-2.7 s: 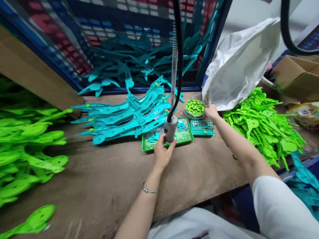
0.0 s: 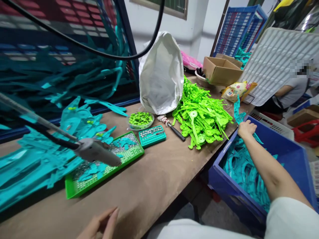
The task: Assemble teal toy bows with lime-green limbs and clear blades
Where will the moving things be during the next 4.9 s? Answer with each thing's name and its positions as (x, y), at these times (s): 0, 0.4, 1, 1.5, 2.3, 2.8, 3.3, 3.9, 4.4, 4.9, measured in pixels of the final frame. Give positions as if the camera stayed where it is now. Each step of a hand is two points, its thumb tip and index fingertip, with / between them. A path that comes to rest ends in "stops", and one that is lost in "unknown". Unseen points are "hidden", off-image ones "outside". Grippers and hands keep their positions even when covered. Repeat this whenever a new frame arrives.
teal toy bow shell: (241, 119) (217, 132) (150, 166) (125, 207) (115, 204) (116, 200) (115, 201) (114, 200) (106, 205) (110, 203)
thin wires with LEDs: hidden hidden hidden (128, 213) (113, 233) stops

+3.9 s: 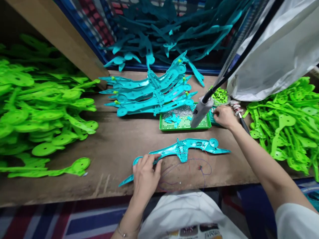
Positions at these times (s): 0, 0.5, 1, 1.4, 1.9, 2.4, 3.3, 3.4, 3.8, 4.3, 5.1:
teal toy bow shell: (182, 149) (181, 150) (185, 151) (187, 151) (185, 152) (185, 153) (185, 153) (185, 152) (184, 154) stops
thin wires with LEDs: (184, 173) (184, 173) (184, 173) (184, 173) (184, 173) (184, 173) (184, 173) (184, 173) (184, 173) (175, 182) (177, 180)
left hand: (159, 161)/(159, 158) (182, 161)/(183, 143) (178, 158)/(184, 144) (176, 159)/(184, 145) (175, 158)/(181, 146) (175, 160)/(181, 147) (176, 159)/(182, 147) (176, 158)/(182, 146) (175, 158)/(180, 143) (148, 198)/(145, 194) (155, 190)/(153, 188)
right hand: (215, 115)/(213, 114) (211, 125)/(209, 124) (204, 144)/(201, 143) (204, 145)/(199, 142) (211, 110)/(212, 111) (202, 145)/(201, 145) (202, 145)/(200, 146) (201, 146)/(198, 147) (214, 152)/(208, 150) (219, 172)/(212, 172) (202, 175)/(204, 172)

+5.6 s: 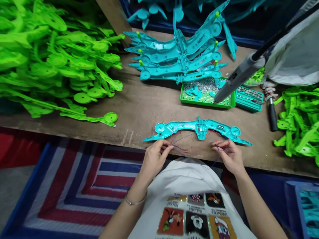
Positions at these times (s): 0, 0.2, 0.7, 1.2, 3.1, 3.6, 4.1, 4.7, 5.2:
thin wires with LEDs: (190, 147) (192, 144) (186, 138) (186, 137) (197, 158) (204, 147) (203, 133) (203, 132) (206, 128)
left hand: (173, 146)/(170, 147) (173, 149)/(170, 149) (173, 142)/(173, 139) (172, 139)/(172, 137) (161, 162)/(165, 157) (196, 142)/(198, 138) (194, 128)/(195, 125) (201, 131)/(202, 129) (195, 129)/(196, 127)
right hand: (216, 149)/(219, 149) (224, 152)/(227, 145) (190, 125)/(190, 125) (190, 124)/(189, 126) (274, 166)/(281, 156) (209, 153)/(206, 138) (216, 134)/(210, 133) (204, 141)/(200, 129) (218, 126)/(217, 127)

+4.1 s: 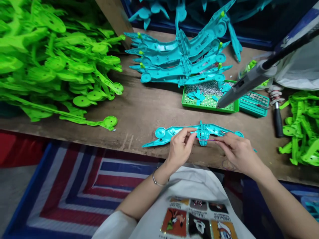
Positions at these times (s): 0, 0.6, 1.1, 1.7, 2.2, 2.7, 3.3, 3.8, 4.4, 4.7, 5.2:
thin wires with LEDs: (204, 139) (205, 137) (208, 133) (207, 136) (207, 134) (204, 134) stops
left hand: (195, 134)/(196, 131) (203, 138)/(203, 136) (197, 136)/(198, 133) (196, 143)/(192, 139) (198, 138)/(196, 134) (198, 133)/(197, 134) (196, 135)/(196, 135) (190, 133)/(191, 134) (189, 139)/(192, 138) stops
right hand: (219, 142)/(212, 140) (205, 149)/(201, 136) (221, 132)/(219, 133) (215, 131)/(212, 132) (215, 132)/(211, 132) (210, 133)/(207, 135) (214, 134)/(207, 133) (214, 134)/(210, 131) (211, 137)/(208, 130) (210, 136)/(209, 131) (208, 135)/(210, 131)

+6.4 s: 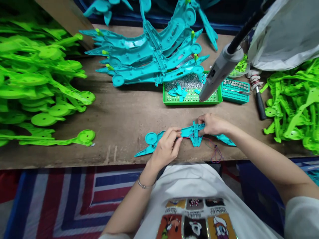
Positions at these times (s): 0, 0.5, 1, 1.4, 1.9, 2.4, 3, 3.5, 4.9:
teal toy bow shell: (195, 133) (197, 134) (197, 133) (197, 133) (214, 136) (217, 135) stops
thin wires with LEDs: (193, 133) (187, 134) (176, 132) (170, 133) (161, 135) (181, 124) (194, 119) (195, 123) (166, 133)
lime-green bow limb: (57, 141) (57, 141) (57, 141) (57, 141) (57, 141) (50, 144) (152, 136) (162, 127) (161, 136)
left hand: (180, 139)/(182, 139) (156, 142)/(157, 138) (135, 140)/(132, 140) (126, 137)/(125, 139) (144, 140)/(147, 140) (88, 149)/(88, 135) (148, 145)/(157, 131) (161, 137)/(174, 129) (164, 145)/(164, 145)
right hand: (200, 135)/(201, 128) (202, 132)/(200, 127) (216, 151)/(213, 147) (213, 131)/(215, 129) (210, 137)/(210, 129) (177, 133)/(179, 131) (188, 125)/(188, 123) (189, 127)/(190, 127) (164, 142)/(164, 140)

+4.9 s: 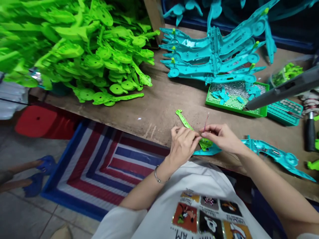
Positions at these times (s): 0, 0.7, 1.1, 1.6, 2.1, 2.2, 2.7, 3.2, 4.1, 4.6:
thin wires with LEDs: (205, 128) (196, 133) (195, 133) (195, 135) (195, 135) (195, 135) (197, 136) (193, 134) (187, 126) (187, 125)
left hand: (200, 138)/(198, 138) (191, 138)/(188, 134) (190, 138)/(187, 129) (193, 132)/(187, 125) (193, 132)/(187, 125) (193, 132)/(187, 125) (197, 135)/(188, 127) (195, 137)/(189, 129) (189, 131)/(185, 125) (192, 129)/(185, 124)
right hand: (202, 135)/(200, 134) (196, 131)/(198, 135) (195, 133)/(198, 135) (195, 134)/(199, 137) (196, 133)/(199, 136) (196, 133)/(199, 136) (200, 137)/(197, 136) (198, 143)/(191, 134) (186, 122)/(181, 119) (188, 121)/(183, 121)

